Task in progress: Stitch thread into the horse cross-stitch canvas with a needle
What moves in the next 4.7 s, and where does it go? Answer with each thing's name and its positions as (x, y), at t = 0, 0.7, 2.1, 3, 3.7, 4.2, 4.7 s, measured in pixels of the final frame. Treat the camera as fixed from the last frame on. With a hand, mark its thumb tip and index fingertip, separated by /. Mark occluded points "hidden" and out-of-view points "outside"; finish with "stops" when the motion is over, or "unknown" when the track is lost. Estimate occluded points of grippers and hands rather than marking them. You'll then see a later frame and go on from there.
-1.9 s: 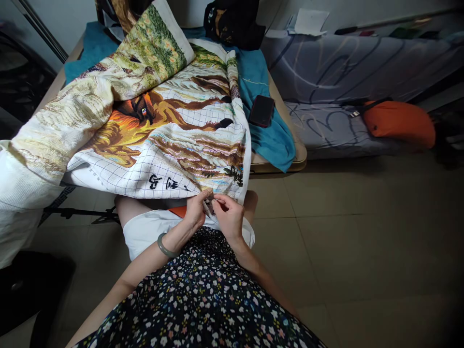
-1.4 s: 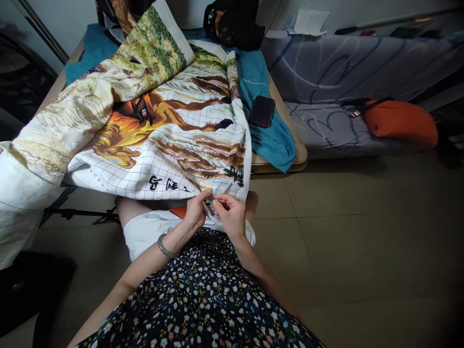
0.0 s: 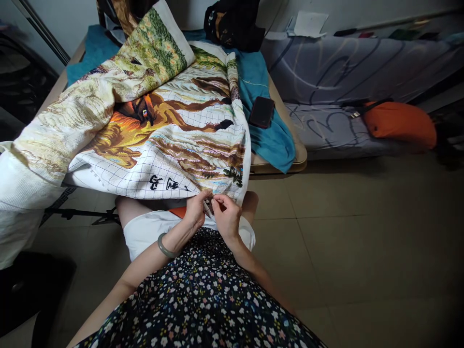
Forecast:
needle with thread: (212, 197) (214, 189) (217, 194) (211, 199) (214, 188) (230, 182) (224, 187)
right hand: (214, 199)/(212, 198) (216, 189)/(214, 191) (220, 196)/(214, 195) (212, 199)/(212, 201) (215, 190)/(216, 187) (233, 178)/(231, 184) unknown

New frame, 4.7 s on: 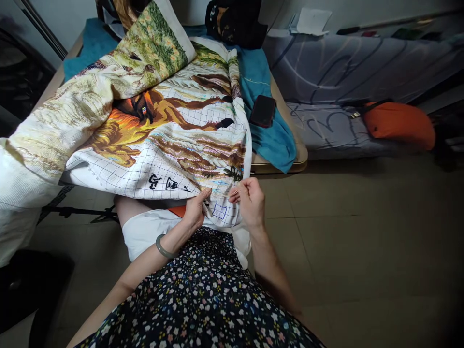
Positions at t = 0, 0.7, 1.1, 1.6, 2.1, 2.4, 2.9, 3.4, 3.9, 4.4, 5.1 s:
needle with thread: (225, 187) (217, 194) (212, 198) (212, 198) (212, 197) (212, 197) (214, 192) (220, 188) (220, 188) (221, 186) (236, 178)

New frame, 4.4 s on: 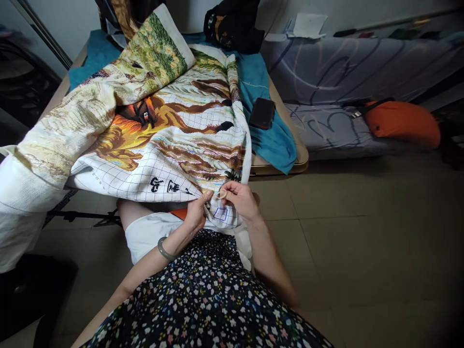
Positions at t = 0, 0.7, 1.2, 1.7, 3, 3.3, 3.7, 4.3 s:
needle with thread: (222, 189) (237, 180) (220, 196) (218, 196) (216, 194) (216, 191) (233, 184) (234, 186)
right hand: (219, 190)/(221, 192) (238, 180)/(237, 183) (222, 198)/(217, 198) (220, 197)/(216, 201) (216, 193)/(218, 192) (218, 191)/(216, 192) (235, 182)/(234, 188) (233, 189)/(232, 189)

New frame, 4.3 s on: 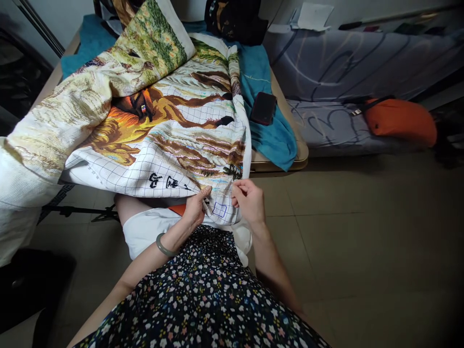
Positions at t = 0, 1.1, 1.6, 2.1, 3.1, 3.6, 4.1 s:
needle with thread: (233, 183) (215, 197) stops
right hand: (232, 186)/(231, 186) (215, 198)/(214, 199) stops

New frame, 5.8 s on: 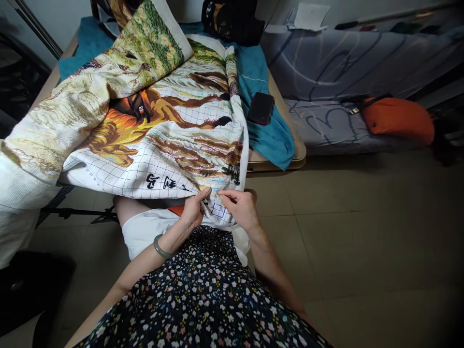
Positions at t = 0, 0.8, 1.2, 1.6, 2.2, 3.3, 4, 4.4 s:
needle with thread: (218, 193) (213, 197) (212, 197) (214, 189) (230, 180) (217, 194) (213, 196) (212, 196)
right hand: (221, 196)/(215, 194) (214, 198)/(212, 200) (214, 198)/(212, 199) (215, 190)/(216, 187) (232, 178)/(232, 182) (217, 197)/(214, 197) (212, 197)/(213, 199) (213, 197)/(213, 201)

